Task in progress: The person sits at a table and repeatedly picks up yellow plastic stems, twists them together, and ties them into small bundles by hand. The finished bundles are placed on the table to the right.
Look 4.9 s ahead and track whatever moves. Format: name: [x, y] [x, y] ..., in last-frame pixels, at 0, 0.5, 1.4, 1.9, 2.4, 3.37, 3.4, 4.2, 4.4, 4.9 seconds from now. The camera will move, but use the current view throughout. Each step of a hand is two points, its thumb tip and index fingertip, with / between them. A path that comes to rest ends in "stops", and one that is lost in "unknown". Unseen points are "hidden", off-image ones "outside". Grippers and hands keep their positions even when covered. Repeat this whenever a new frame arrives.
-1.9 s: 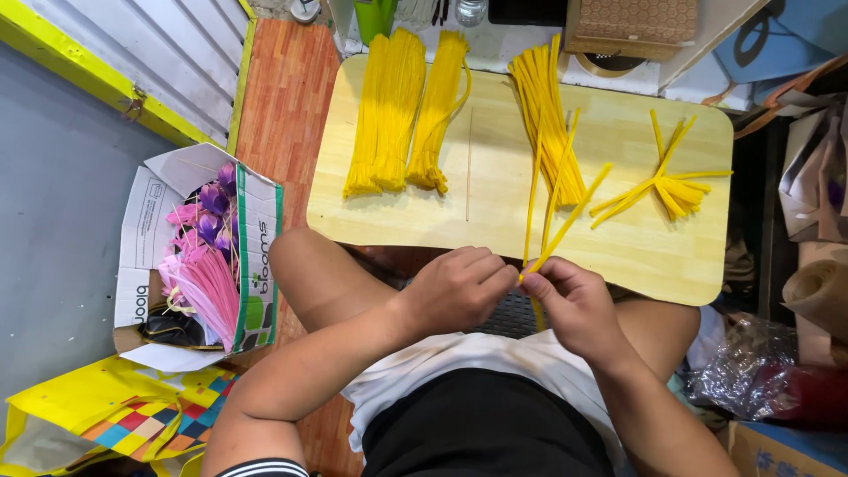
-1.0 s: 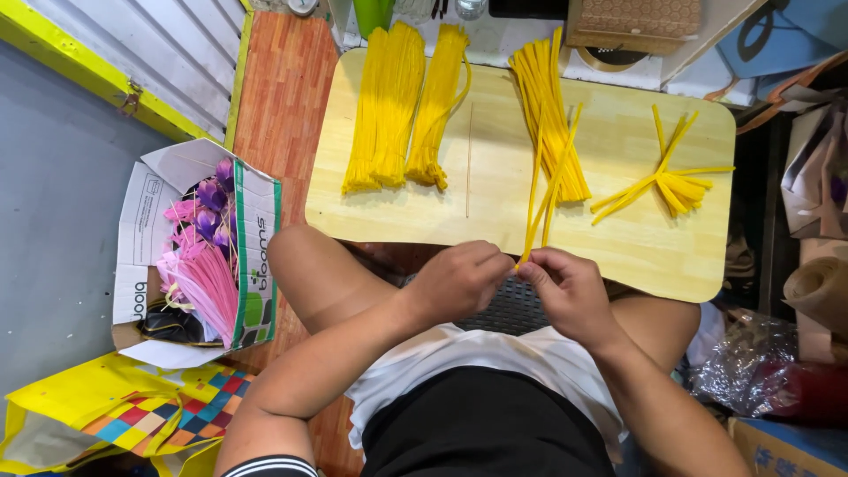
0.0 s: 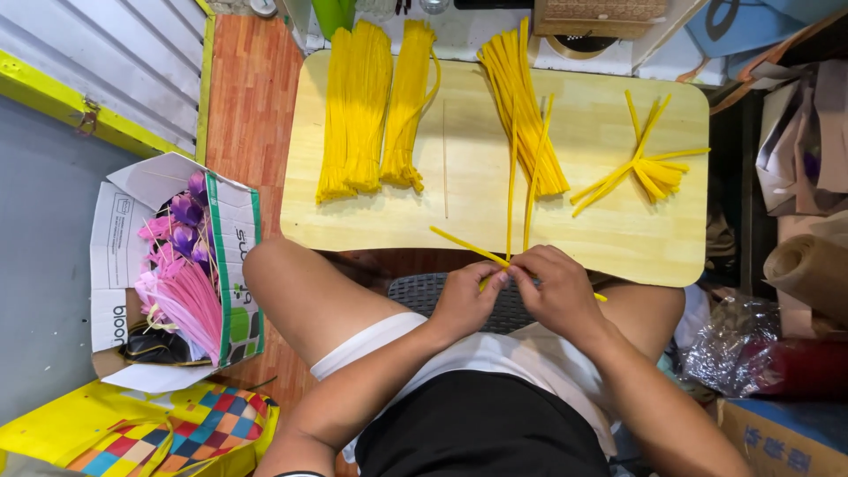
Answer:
tied yellow stem bundle: [507, 265] [653, 168] [640, 181] stops
bunch of yellow stems: [523, 179] [523, 179] [501, 183] [452, 242] [455, 255] [444, 331] [444, 330] [462, 286] [462, 286] [456, 281]
left hand: [505, 273]/[509, 275] [487, 269]/[489, 261] [470, 260]/[472, 258] [450, 196]/[476, 191] [448, 194]/[470, 194] [414, 172]/[417, 197] [414, 173]/[416, 196] [473, 196]/[494, 217] [467, 196]/[492, 223] [455, 207]/[459, 218]
right hand: [512, 266]/[507, 263] [669, 177]/[644, 181] [505, 204]/[503, 218] [479, 273]/[479, 270] [487, 284]/[484, 278] [469, 356]/[455, 339] [467, 357]/[455, 340] [474, 265]/[461, 279] [474, 263]/[460, 279] [469, 284]/[476, 249]

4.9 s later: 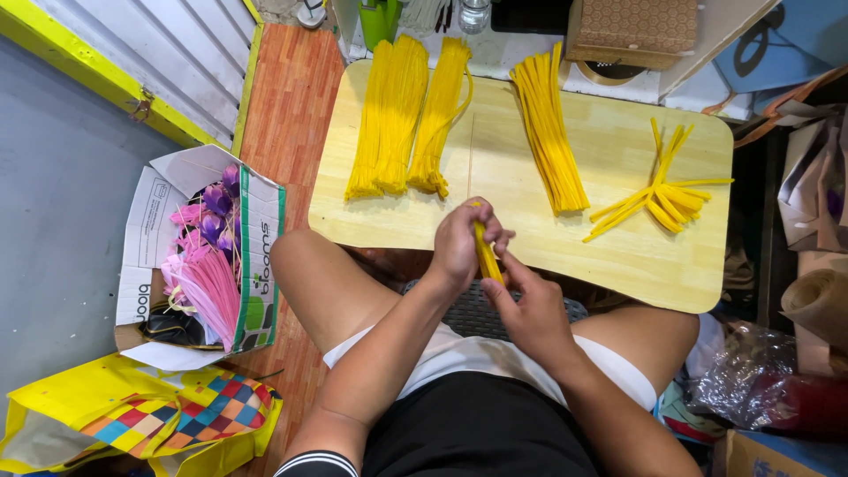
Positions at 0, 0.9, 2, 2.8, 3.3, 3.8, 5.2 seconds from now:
bunch of yellow stems: [486, 254] [479, 255] [479, 247] [493, 270] [498, 263] [508, 231] [491, 217]
left hand: [480, 208]/[482, 219] [478, 197]/[475, 207] [470, 186]/[467, 194] [502, 210]/[497, 218] [501, 206]/[498, 214] [507, 202]/[510, 210] [524, 197]/[508, 206]
right hand: [486, 283]/[496, 251] [487, 287]/[476, 275] [483, 282]/[478, 278] [507, 269]/[490, 264] [499, 265]/[491, 255] [503, 246]/[502, 239] [489, 243]/[501, 234]

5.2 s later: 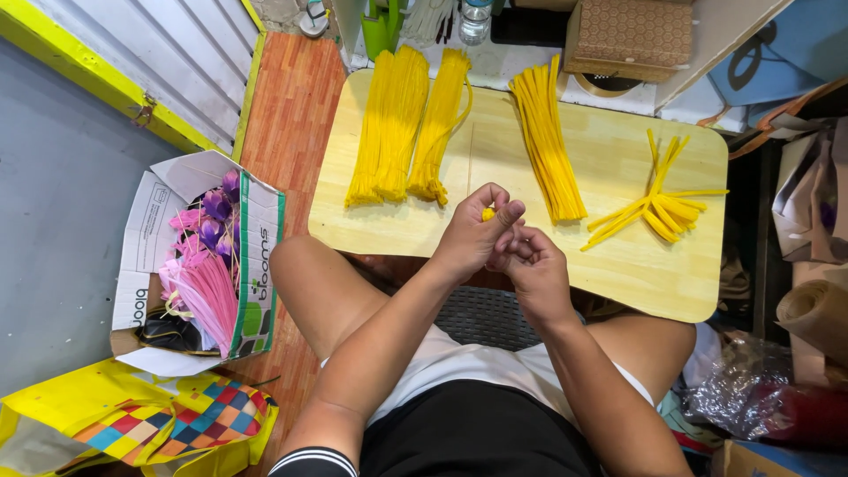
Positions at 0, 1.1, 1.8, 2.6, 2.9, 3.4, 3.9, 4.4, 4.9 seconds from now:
bunch of yellow stems: [490, 223] [482, 230] [489, 262] [481, 228] [477, 225] [484, 220] [485, 214] [486, 219] [497, 224]
single yellow stem: hidden hidden hidden [558, 137] [567, 144] [571, 144] [580, 169] [583, 214] [533, 242]
single yellow stem: hidden hidden hidden hidden hidden hidden [603, 121] [482, 143] [482, 143]
left hand: [523, 202]/[508, 211] [498, 185]/[515, 187] [497, 266]/[491, 261] [478, 227]/[483, 244] [474, 221]/[480, 238] [480, 219]/[491, 229] [478, 213]/[497, 219] [483, 206]/[507, 201] [498, 212]/[523, 205]
right hand: [489, 248]/[501, 239] [475, 247]/[477, 263] [501, 267]/[499, 267] [569, 181]/[570, 181] [581, 172]/[577, 175] [574, 180]/[580, 175] [582, 172]/[581, 162] [579, 201]/[576, 187] [530, 238]/[524, 246]

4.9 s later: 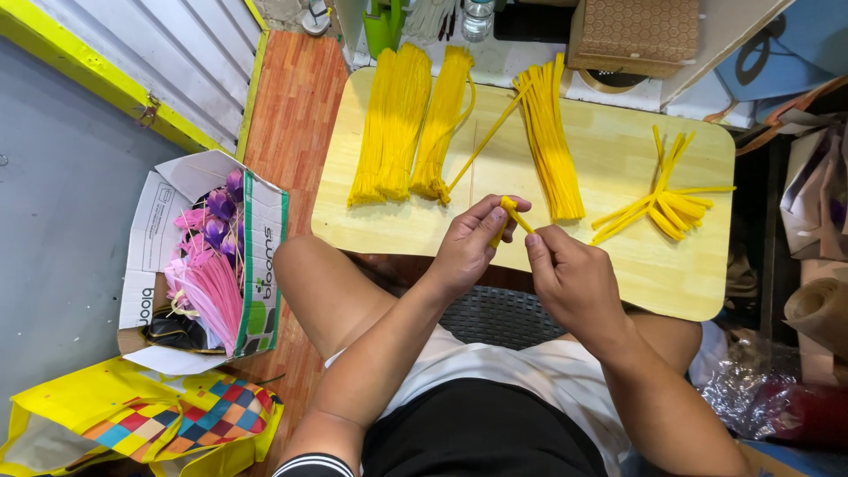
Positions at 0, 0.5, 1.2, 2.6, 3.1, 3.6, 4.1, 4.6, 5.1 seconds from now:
bunch of yellow stems: [501, 221] [513, 226] [521, 226] [515, 225] [519, 228] [523, 227] [516, 240] [514, 242] [481, 222]
single yellow stem: [537, 238] [553, 253] [555, 254] [563, 260] [575, 277] [577, 269] [573, 264] [569, 250] [540, 237]
left hand: [501, 209]/[526, 202] [512, 219]/[537, 212] [517, 224]/[545, 213] [525, 225]/[537, 226] [529, 233]/[538, 234] [524, 228]/[549, 218] [539, 237]/[557, 219] [538, 237]/[557, 219] [489, 207]/[512, 207]
right hand: [533, 235]/[527, 243] [540, 224]/[539, 226] [540, 230]/[540, 229] [538, 235]/[543, 235] [546, 236]/[547, 237] [550, 237]/[549, 234] [548, 234]/[548, 235] [539, 233]/[542, 232] [549, 251]/[563, 229]

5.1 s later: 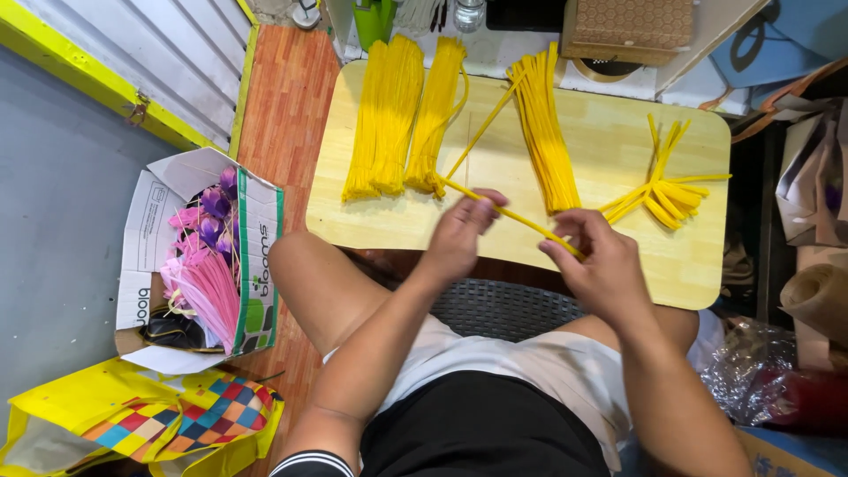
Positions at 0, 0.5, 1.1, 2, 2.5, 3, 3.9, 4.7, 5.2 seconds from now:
bunch of yellow stems: [477, 215] [489, 233] [513, 265] [534, 268] [521, 262] [508, 256] [517, 255] [524, 280] [528, 282]
single yellow stem: [537, 228] [565, 249] [534, 283] [584, 239] [575, 224] [587, 259] [568, 247] [548, 281] [555, 265]
left hand: [484, 199]/[508, 199] [497, 223]/[511, 237] [529, 253]/[533, 277] [543, 264]/[548, 282] [526, 256]/[534, 272] [510, 253]/[511, 261] [518, 262]/[522, 242] [529, 281]/[525, 290] [527, 292]/[526, 289]
right hand: [546, 242]/[559, 220] [655, 192]/[637, 197] [521, 223]/[514, 217] [668, 170]/[662, 176] [650, 173]/[637, 167] [532, 252]/[532, 249] [536, 250]/[526, 261] [575, 270]/[592, 251] [535, 278]/[536, 280]

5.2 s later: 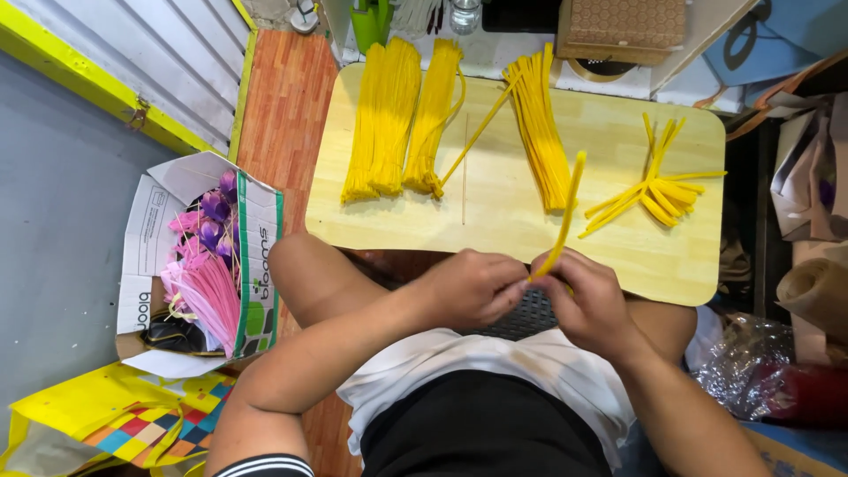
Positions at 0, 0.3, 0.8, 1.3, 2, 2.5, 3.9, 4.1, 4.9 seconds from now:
bunch of yellow stems: [523, 280] [515, 271] [517, 275] [510, 284] [523, 280] [668, 206] [660, 192] stops
single yellow stem: [550, 262] [543, 263] [528, 269] [508, 262] [526, 241] [652, 203] hidden hidden hidden
single yellow stem: [477, 131] [477, 131] [477, 131] [477, 131] [477, 131] [477, 131] [485, 122] [564, 104] [540, 122]
left hand: [523, 290]/[522, 287] [518, 274]/[518, 283] [514, 283]/[506, 282] [509, 266]/[514, 286] [514, 261]/[514, 264] [477, 232]/[481, 230] [458, 249]/[457, 250] stops
right hand: [531, 276]/[531, 278] [544, 258]/[548, 252] [525, 278]/[526, 280] [535, 270]/[531, 266] [511, 295]/[533, 256] [679, 221]/[687, 197] [488, 124]/[488, 132] [569, 112]/[563, 116] [545, 161]/[547, 167]

